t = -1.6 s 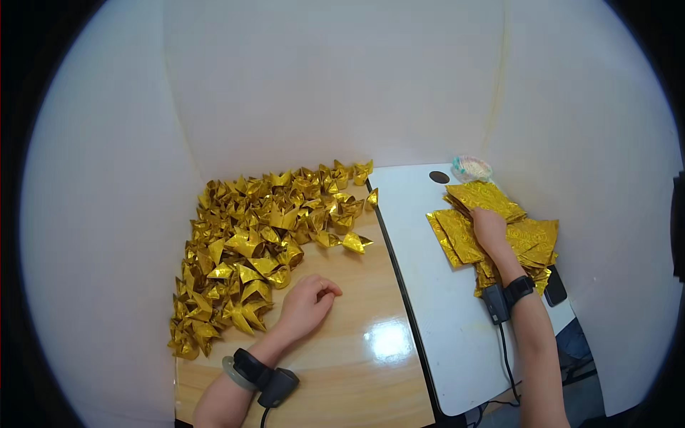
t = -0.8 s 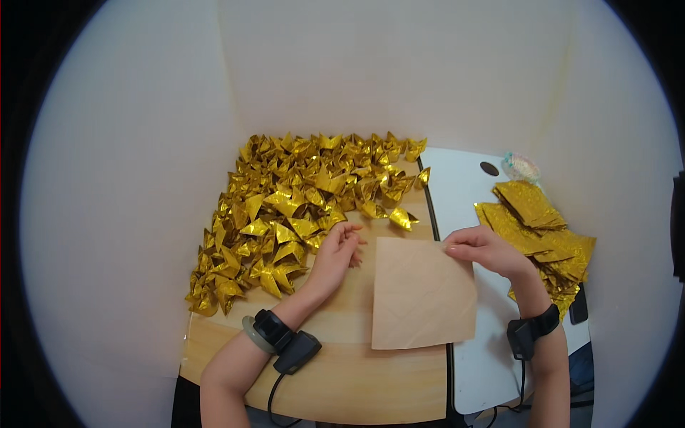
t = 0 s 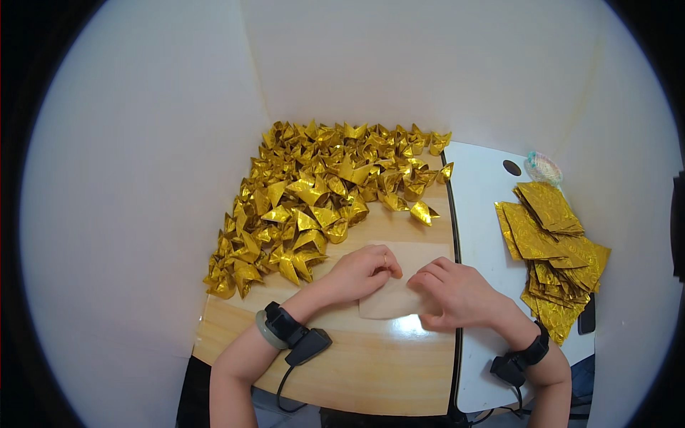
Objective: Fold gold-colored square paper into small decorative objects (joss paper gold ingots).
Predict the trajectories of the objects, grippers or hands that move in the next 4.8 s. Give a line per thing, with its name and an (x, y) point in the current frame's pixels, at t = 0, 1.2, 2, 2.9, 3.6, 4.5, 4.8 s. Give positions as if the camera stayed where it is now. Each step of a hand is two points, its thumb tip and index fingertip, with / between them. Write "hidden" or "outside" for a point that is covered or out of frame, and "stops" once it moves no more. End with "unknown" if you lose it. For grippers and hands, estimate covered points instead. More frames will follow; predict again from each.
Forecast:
gold foil paper sheet: (402, 285) (403, 266) (401, 268) (387, 261) (385, 262) (398, 273) (400, 271)
left hand: (389, 276)/(395, 277) (372, 269)/(380, 238) (389, 298)/(398, 289) (390, 290)/(384, 282) (386, 288)/(402, 275) (384, 281)/(383, 276) (385, 283)/(388, 267)
right hand: (423, 313)/(415, 282) (442, 282)/(441, 263) (439, 296)/(427, 284) (433, 284)/(435, 269) (430, 300)/(418, 267) (407, 341)/(411, 307) (445, 275)/(440, 245)

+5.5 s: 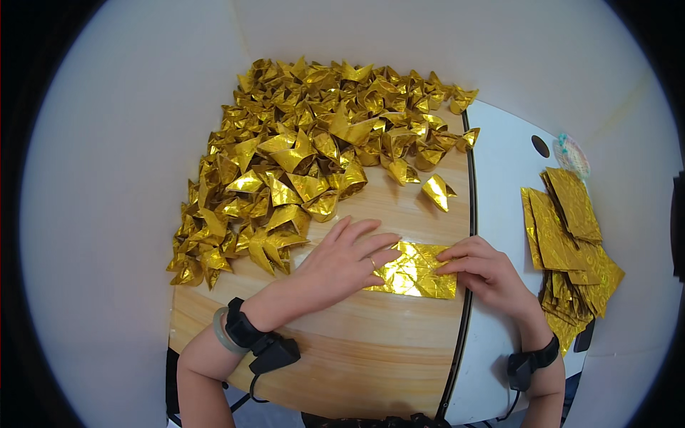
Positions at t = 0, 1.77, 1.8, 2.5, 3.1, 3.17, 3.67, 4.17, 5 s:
gold foil paper sheet: (406, 269) (398, 269) (398, 269) (395, 264) (394, 262) (393, 262) (399, 263) (401, 262) (411, 284)
left hand: (374, 283)/(395, 252) (374, 278)/(390, 249) (373, 278)/(389, 253) (374, 282)/(394, 240) (378, 283)/(394, 238) (376, 283)/(392, 238) (382, 291)/(398, 243) (383, 300)/(391, 270) (391, 306)/(389, 299)
right hand: (463, 278)/(441, 272) (435, 272)/(442, 257) (435, 272)/(443, 258) (396, 325)/(410, 254) (388, 343)/(403, 261) (390, 341)/(407, 259) (411, 297)/(431, 241) (417, 294)/(422, 264) (429, 289)/(434, 278)

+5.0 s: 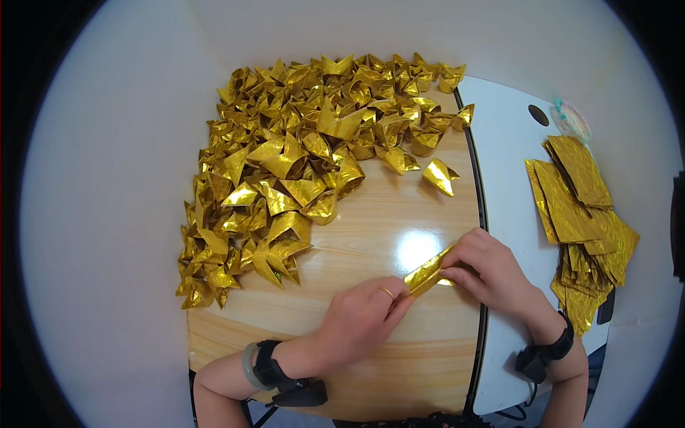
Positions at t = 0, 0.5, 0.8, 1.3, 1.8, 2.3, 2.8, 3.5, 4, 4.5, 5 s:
gold foil paper sheet: (424, 276) (423, 284) (424, 284) (427, 279) (423, 278) (417, 280) (432, 272) (413, 270) (414, 275) (410, 267) (412, 267)
left hand: (406, 301)/(403, 295) (404, 301)/(407, 289) (409, 301)/(410, 290) (411, 301)/(419, 284) (406, 302)/(422, 284) (399, 296)/(417, 282) (394, 298)/(422, 287) (398, 288)/(401, 271) (404, 288)/(403, 271) (405, 290)/(406, 268) (398, 278)/(404, 267)
right hand: (443, 279)/(447, 267) (444, 275)/(451, 265) (440, 273)/(450, 263) (440, 273)/(451, 262) (434, 269)/(446, 256) (427, 276)/(442, 256) (457, 265)/(467, 241) (454, 308)/(441, 276) (452, 290)/(432, 287) (432, 284)/(439, 266) (429, 277)/(444, 263)

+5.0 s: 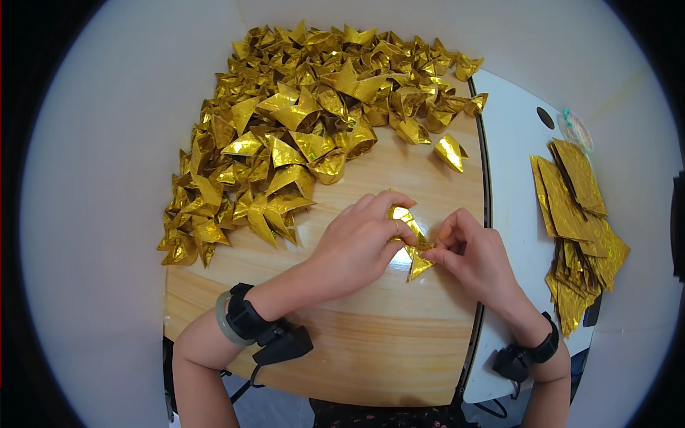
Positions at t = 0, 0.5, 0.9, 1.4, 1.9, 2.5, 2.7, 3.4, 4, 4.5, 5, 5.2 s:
gold foil paper sheet: (413, 241) (413, 241) (410, 237) (401, 226) (406, 238) (405, 241) (404, 244) (411, 249) (424, 258) (416, 257) (410, 244) (410, 244)
left hand: (397, 250)/(405, 240) (409, 263)/(404, 233) (402, 256)/(418, 239) (394, 242)/(403, 223) (395, 261)/(402, 230) (388, 232)/(393, 221) (390, 236)/(399, 226) (400, 253)/(405, 241) (405, 248)/(406, 242) (392, 239)/(414, 231) (387, 255)/(407, 243) (396, 263)/(408, 241)
right hand: (429, 253)/(446, 240) (427, 253)/(445, 235) (429, 248)/(439, 222) (412, 305)/(413, 233) (424, 268)/(424, 239) (429, 254)/(435, 236) (428, 256)/(434, 242) (422, 260)/(434, 232) (438, 263)/(435, 246) (434, 272)/(420, 255) (434, 272)/(422, 254) (437, 276)/(426, 266)

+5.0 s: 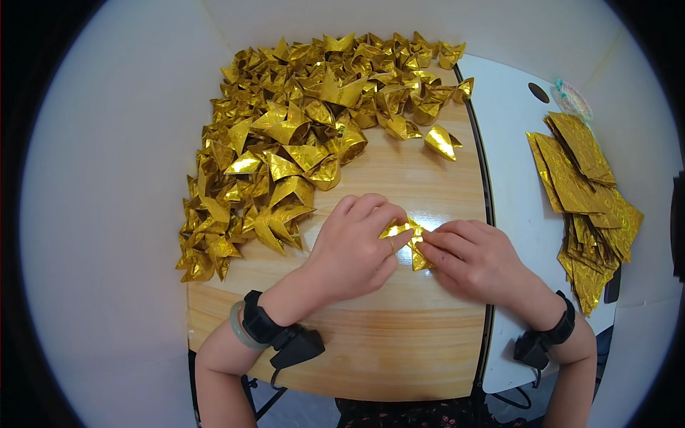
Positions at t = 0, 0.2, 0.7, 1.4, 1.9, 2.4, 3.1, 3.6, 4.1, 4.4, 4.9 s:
gold foil paper sheet: (414, 239) (414, 238) (414, 237) (414, 235) (414, 234) (414, 236) (410, 230) stops
left hand: (393, 252)/(411, 238) (402, 258)/(412, 236) (402, 268)/(413, 237) (409, 266)/(411, 238) (406, 269)/(410, 238) (404, 270)/(418, 228) (404, 255)/(407, 222) (403, 246)/(403, 224) (404, 245)/(405, 223) (398, 236)/(399, 205) (399, 234)/(398, 214)
right hand: (442, 264)/(427, 247) (445, 267)/(432, 259) (433, 251)/(434, 232) (429, 242)/(442, 224) (427, 242)/(445, 224) (424, 246)/(442, 215) (423, 250)/(424, 224) (423, 271)/(424, 235) (427, 263)/(430, 231) (432, 239)/(429, 219) (426, 246)/(424, 229)

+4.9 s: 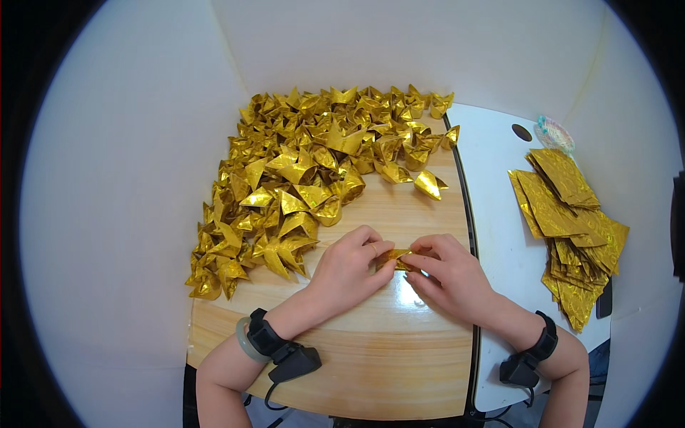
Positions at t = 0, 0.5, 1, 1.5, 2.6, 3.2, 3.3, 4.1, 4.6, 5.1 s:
gold foil paper sheet: (399, 259) (396, 260) (414, 236) (413, 223) (414, 232) (412, 224) (415, 220) (422, 246) (425, 239) (417, 225)
left hand: (392, 265)/(390, 249) (400, 265)/(403, 246) (409, 225)/(412, 235) (399, 215)/(407, 216) (404, 224)/(403, 221) (398, 216)/(399, 213) (399, 219)/(402, 216) (408, 232)/(420, 225) (403, 226)/(417, 221) (408, 223)/(405, 204)
right hand: (416, 276)/(413, 260) (414, 265)/(421, 254) (420, 218)/(423, 232) (423, 220)/(422, 235) (423, 221)/(423, 235) (431, 217)/(413, 217) (432, 218)/(412, 217) (432, 220)/(417, 232) (438, 218)/(422, 223) (435, 214)/(422, 219)

